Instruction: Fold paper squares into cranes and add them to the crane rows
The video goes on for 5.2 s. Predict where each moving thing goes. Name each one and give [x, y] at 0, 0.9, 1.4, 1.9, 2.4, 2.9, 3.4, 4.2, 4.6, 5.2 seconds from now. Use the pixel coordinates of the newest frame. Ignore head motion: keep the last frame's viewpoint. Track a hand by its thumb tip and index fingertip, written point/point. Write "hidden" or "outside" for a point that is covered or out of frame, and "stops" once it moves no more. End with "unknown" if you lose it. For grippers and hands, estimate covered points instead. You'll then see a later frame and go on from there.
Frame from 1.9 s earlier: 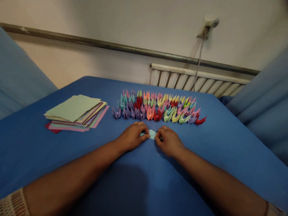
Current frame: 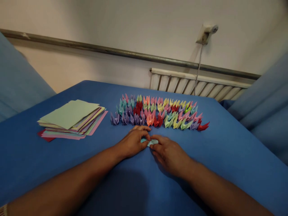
left hand: [148, 142]/[151, 142] [149, 140]/[150, 142] [147, 140]/[148, 142] [150, 143]/[152, 142] [149, 139]/[150, 142] [151, 141]/[152, 140] [155, 143]/[155, 144] [158, 137]/[153, 138] [157, 137]/[152, 138] [155, 135]/[153, 133]
right hand: [154, 151]/[149, 149] [155, 143]/[155, 145] [156, 141]/[156, 142] [155, 143]/[155, 143] [156, 140]/[156, 141] [155, 142]/[157, 142] [156, 140]/[156, 137] [156, 137]/[158, 140] [157, 136]/[159, 140] [155, 140]/[156, 142]

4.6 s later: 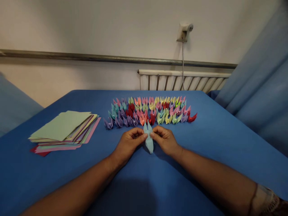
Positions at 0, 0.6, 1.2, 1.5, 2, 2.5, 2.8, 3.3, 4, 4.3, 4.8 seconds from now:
light blue paper crane: [149, 137] [149, 141] [149, 148] [150, 149] [150, 145] [150, 147] [150, 148] [150, 149] [146, 136] stops
left hand: [149, 135]/[145, 137] [146, 133]/[146, 132] [145, 134]/[144, 132] [144, 134]/[143, 134] [143, 131]/[144, 132] [144, 131]/[145, 133] [146, 135]/[147, 133] [147, 136]/[145, 137] [144, 133]/[144, 133] stops
right hand: [150, 134]/[152, 138] [147, 138]/[149, 140] [146, 145]/[149, 145] [147, 146]/[149, 146] [147, 142]/[150, 144] [146, 143]/[150, 146] [146, 145]/[150, 146] [146, 145]/[151, 148] [150, 141]/[152, 144] [150, 140]/[153, 144] [151, 139]/[154, 143]

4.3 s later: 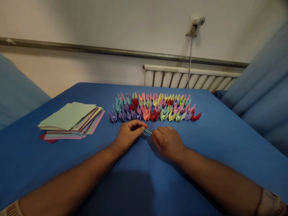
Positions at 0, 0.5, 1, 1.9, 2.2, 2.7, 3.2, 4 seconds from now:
light blue paper crane: [148, 131] [148, 131] [147, 131] [153, 142] [153, 143] [153, 143] [153, 141] [151, 136]
left hand: [147, 128]/[147, 128] [146, 128]/[147, 127] [144, 128]/[145, 128] [149, 128]/[148, 128] [149, 128]/[149, 128] [148, 127]/[149, 127] [149, 125]/[149, 128] [153, 132]/[149, 132]

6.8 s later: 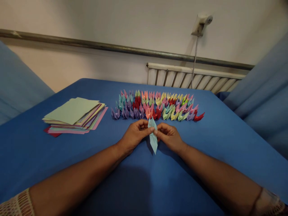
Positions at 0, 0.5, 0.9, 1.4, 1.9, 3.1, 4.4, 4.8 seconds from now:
light blue paper crane: [153, 136] [153, 136] [154, 134] [155, 136] [155, 132] [152, 130] [154, 124] [154, 125]
left hand: [156, 128]/[152, 128] [152, 123]/[151, 129] [154, 127]/[152, 130] [155, 130]/[153, 132] [156, 132]/[151, 127] [153, 125]/[153, 127] [154, 128]/[151, 130] [154, 129]/[150, 125]
right hand: [153, 131]/[156, 134] [152, 132]/[155, 135] [154, 130]/[157, 133] [156, 128]/[159, 137] [158, 124]/[159, 133] [156, 127]/[157, 128] [155, 127]/[158, 131] [156, 128]/[159, 123]

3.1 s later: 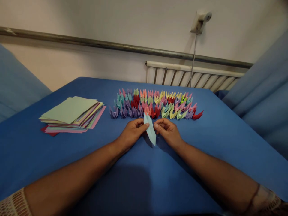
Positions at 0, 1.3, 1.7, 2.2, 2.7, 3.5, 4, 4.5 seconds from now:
light blue paper crane: [150, 129] [152, 123] [153, 124] [152, 126] [153, 126] [151, 130] [150, 129] [153, 125]
left hand: [151, 124]/[152, 125] [153, 127]/[149, 129] [152, 127]/[149, 123] [155, 130]/[151, 129] [154, 129]/[152, 129] [154, 128]/[150, 128] [152, 124]/[149, 128] [155, 128]/[151, 130]
right hand: [154, 125]/[156, 127] [153, 126]/[157, 129] [154, 127]/[158, 122] [154, 126]/[155, 129] [154, 126]/[156, 131] [153, 128]/[155, 134] [151, 132]/[154, 134] [155, 126]/[156, 132]

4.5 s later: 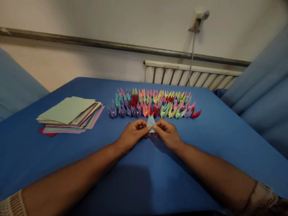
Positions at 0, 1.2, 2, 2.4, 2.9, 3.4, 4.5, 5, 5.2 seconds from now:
left hand: [153, 128]/[150, 129] [154, 130]/[151, 127] [154, 129]/[152, 127] [154, 131]/[149, 125] [154, 130]/[151, 127] [151, 128]/[146, 129] [153, 128]/[146, 127] [149, 127]/[148, 126] [147, 130]/[151, 129]
right hand: [153, 125]/[155, 131] [154, 126]/[155, 128] [156, 126]/[154, 128] [153, 127]/[153, 129] [151, 131]/[153, 129] [150, 129]/[154, 129] [149, 130]/[154, 135] [155, 127]/[155, 126] [151, 133]/[152, 129]

